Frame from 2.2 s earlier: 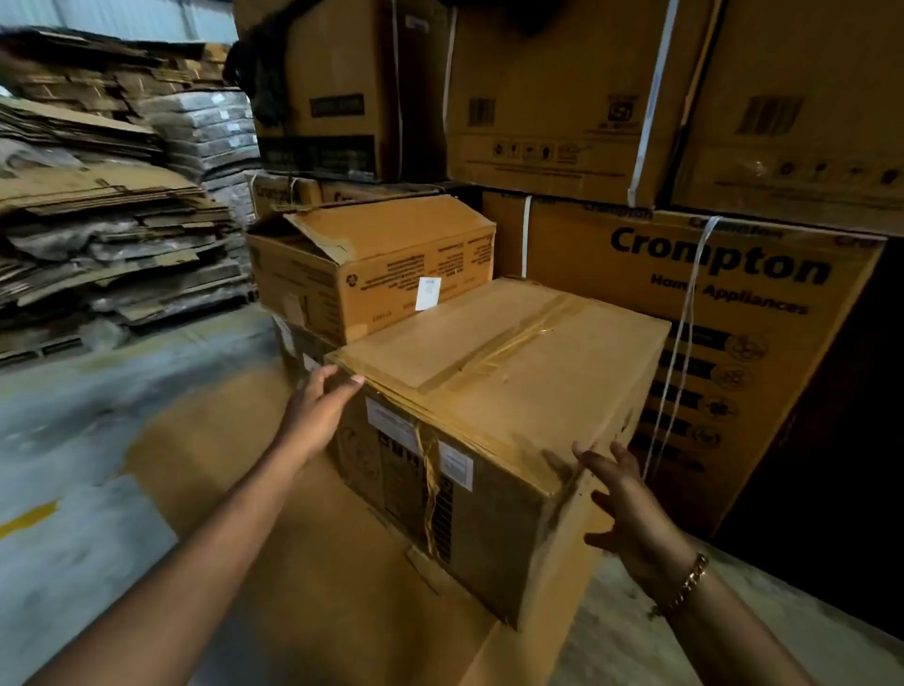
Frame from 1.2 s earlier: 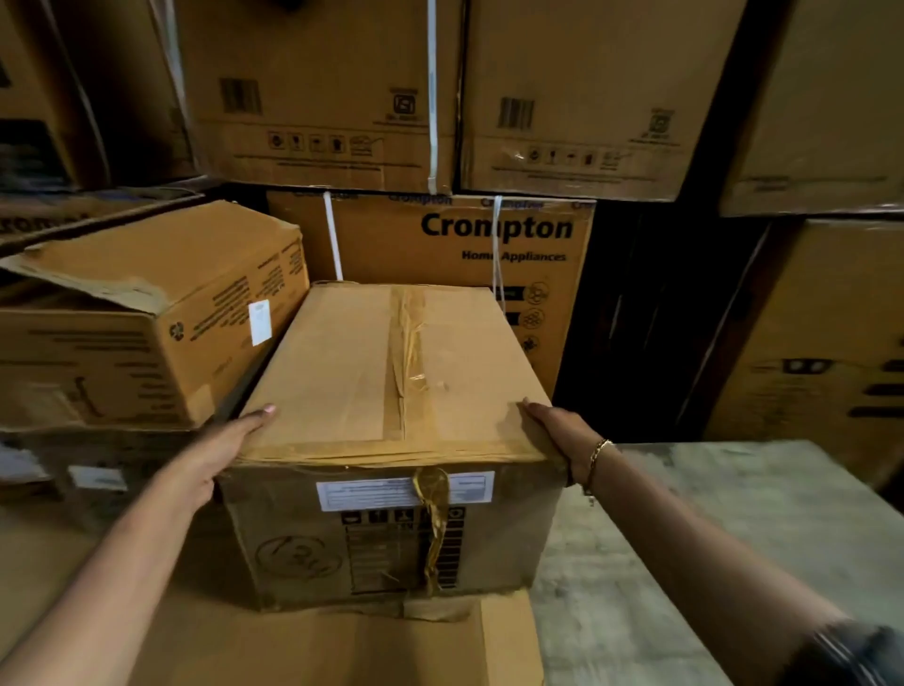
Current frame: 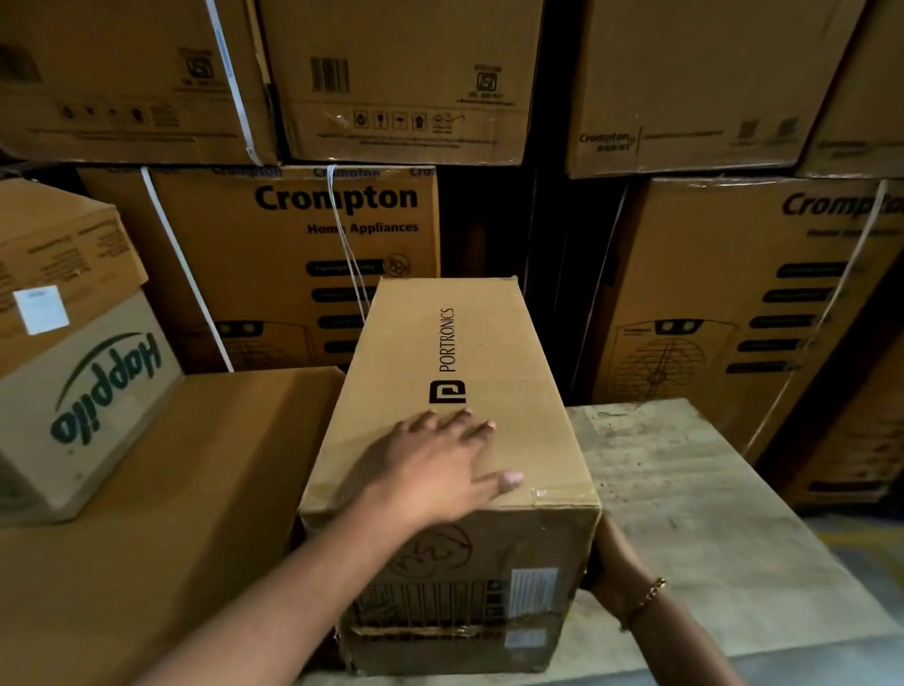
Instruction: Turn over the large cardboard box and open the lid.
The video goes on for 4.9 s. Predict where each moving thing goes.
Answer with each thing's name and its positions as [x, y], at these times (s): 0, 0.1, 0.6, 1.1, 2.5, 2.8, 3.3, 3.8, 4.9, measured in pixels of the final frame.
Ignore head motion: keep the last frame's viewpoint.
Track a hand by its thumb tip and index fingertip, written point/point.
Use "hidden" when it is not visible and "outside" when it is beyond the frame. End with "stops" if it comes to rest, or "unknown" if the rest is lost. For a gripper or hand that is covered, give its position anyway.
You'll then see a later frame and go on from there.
large Portronics cardboard box: [449, 460] [452, 459] [452, 456] [517, 439] [619, 447] [696, 449] [815, 457] [820, 458] [820, 463]
left hand: [523, 473]/[495, 416] [470, 452]/[445, 404] [381, 432]/[380, 439] [701, 417]/[649, 361] [531, 474]/[493, 489] [629, 470]/[576, 488] [746, 488]/[694, 499] [737, 483]/[670, 474] [732, 479]/[670, 466]
right hand: [565, 498]/[543, 526] [580, 466]/[551, 490] [555, 439]/[576, 427] [708, 505]/[691, 535] [730, 458]/[758, 435] [810, 446]/[823, 430] outside [868, 458]/[835, 409] outside

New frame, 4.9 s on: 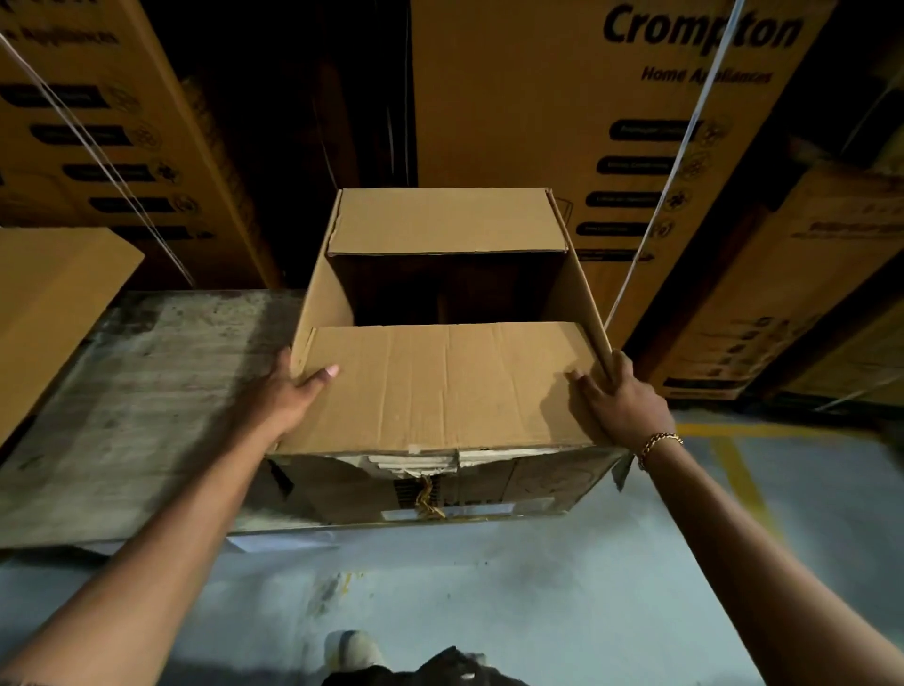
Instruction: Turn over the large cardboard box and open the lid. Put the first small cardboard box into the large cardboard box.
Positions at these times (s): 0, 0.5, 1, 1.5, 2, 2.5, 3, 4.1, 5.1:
large Portronics cardboard box: [449, 354] [452, 360] [466, 367] [466, 337] [463, 331] [452, 333] [449, 352] [450, 353] [458, 346]
left hand: [333, 364]/[293, 348] [330, 365]/[283, 344] [350, 275]/[313, 254] [360, 224]/[335, 196] [366, 220]/[346, 183] [412, 350]/[407, 351] [402, 360]/[379, 370] [398, 498]/[366, 462] [174, 451]/[133, 387]
right hand: [577, 367]/[615, 351] [545, 357]/[569, 318] [496, 230]/[526, 185] [497, 181]/[515, 135] [495, 203]/[508, 176] [501, 333]/[497, 342] [537, 359]/[540, 354] [539, 482]/[544, 454] [401, 434]/[435, 362]

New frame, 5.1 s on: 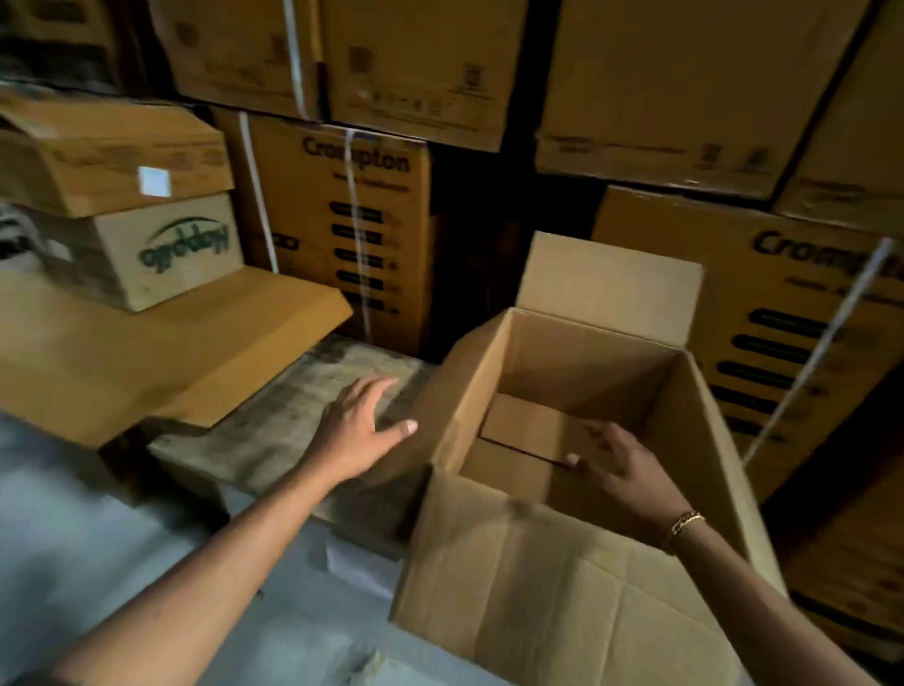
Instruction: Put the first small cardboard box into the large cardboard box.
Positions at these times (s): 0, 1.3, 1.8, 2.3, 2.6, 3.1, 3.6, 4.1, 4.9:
small orange-brown cardboard box: [120, 156] [120, 156] [120, 156] [108, 177] [116, 182] [151, 176] [237, 242] [345, 299] [565, 314]
left hand: [417, 420]/[396, 379] outside outside outside outside/[7, 129] outside/[9, 155] [56, 216]/[82, 234] [151, 256]/[195, 272] [408, 266]/[425, 275]
right hand: [564, 456]/[583, 430] [94, 203]/[124, 201] [41, 145]/[103, 176] [48, 119]/[63, 152] [54, 128]/[66, 153] [71, 150]/[119, 174] [109, 237]/[159, 245] [200, 310]/[253, 323] [511, 312]/[566, 334]

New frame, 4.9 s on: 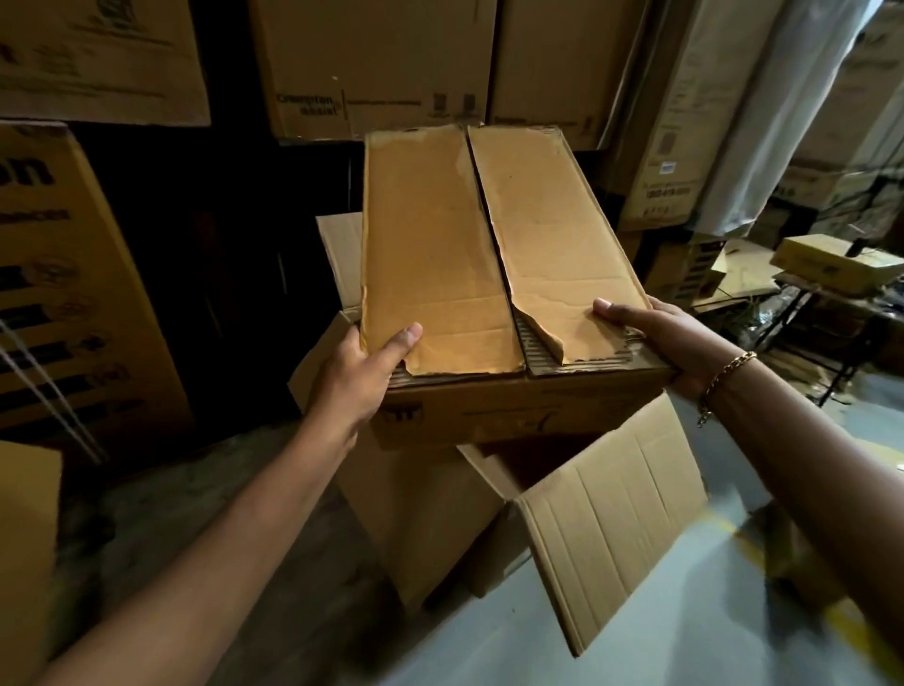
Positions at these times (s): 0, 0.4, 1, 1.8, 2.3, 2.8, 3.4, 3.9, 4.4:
small orange-brown cardboard box: [501, 290] [517, 287] [489, 323] [465, 429] [467, 428] [471, 427] [463, 414] [468, 414] [479, 403]
left hand: [421, 321]/[393, 322] [518, 313]/[482, 320] [533, 342]/[480, 354] [520, 465]/[479, 452] [535, 422]/[483, 400] [457, 406]/[428, 392] [445, 381]/[421, 363] [450, 393]/[421, 362] [466, 404]/[429, 393]
right hand: [599, 309]/[599, 304] [640, 281]/[629, 282] [611, 307]/[591, 314] [569, 424]/[557, 400] [529, 406]/[520, 378] [559, 349]/[554, 338] [548, 378]/[528, 342] [550, 387]/[531, 368] [577, 370]/[576, 383]

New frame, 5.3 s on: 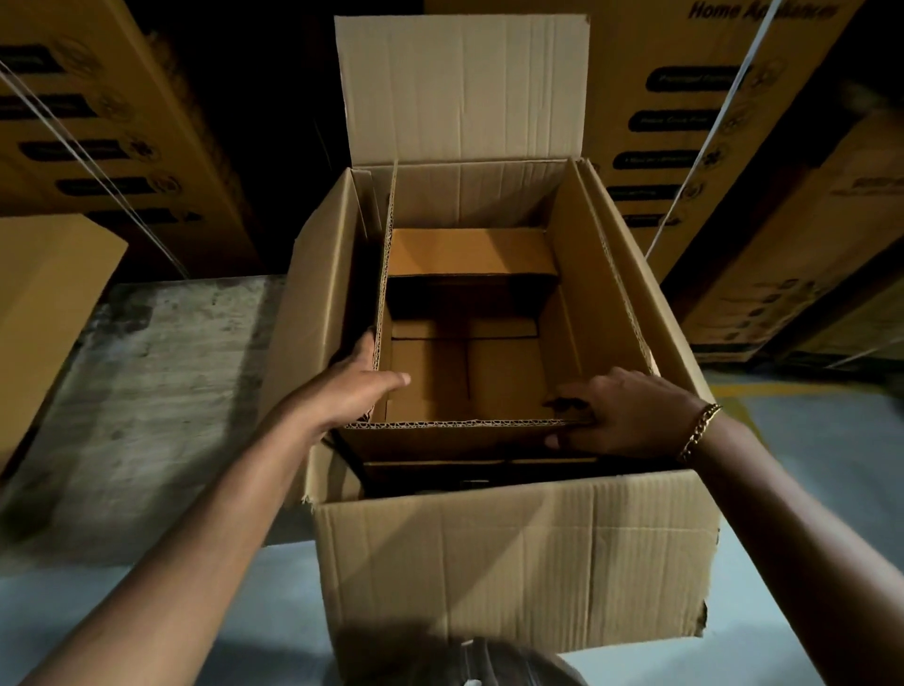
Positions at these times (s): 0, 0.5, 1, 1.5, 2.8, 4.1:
small orange-brown cardboard box: [480, 339] [486, 346] [491, 356] [488, 366] [481, 337] [464, 244]
left hand: [408, 369]/[366, 324] [399, 289]/[381, 252] [391, 290]/[377, 254] [379, 241]/[366, 207] [380, 262]/[361, 229] [417, 454]/[345, 352]
right hand: [546, 437]/[540, 397] [490, 366]/[509, 381] [491, 295]/[486, 253] [503, 235]/[506, 230] [570, 256]/[587, 206] [618, 415]/[657, 322]

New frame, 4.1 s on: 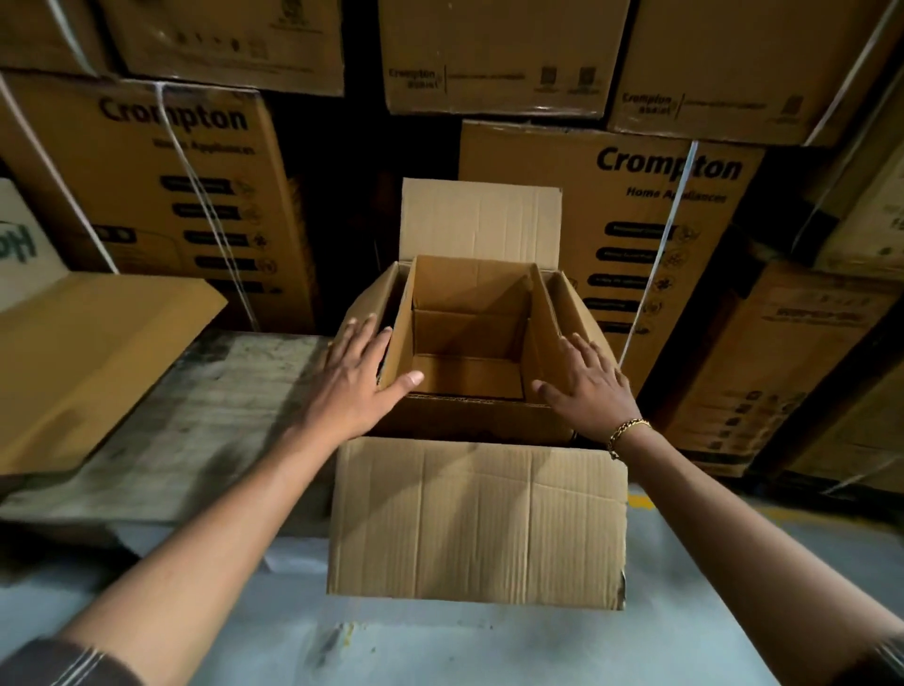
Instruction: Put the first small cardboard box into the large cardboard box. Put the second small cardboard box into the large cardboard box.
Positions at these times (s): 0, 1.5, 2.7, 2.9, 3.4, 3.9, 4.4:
small Happilo cardboard box: [24, 252] [24, 252] outside outside outside outside outside
left hand: [416, 370]/[385, 325] outside outside outside outside outside outside
right hand: [536, 378]/[564, 333] outside outside outside outside outside outside

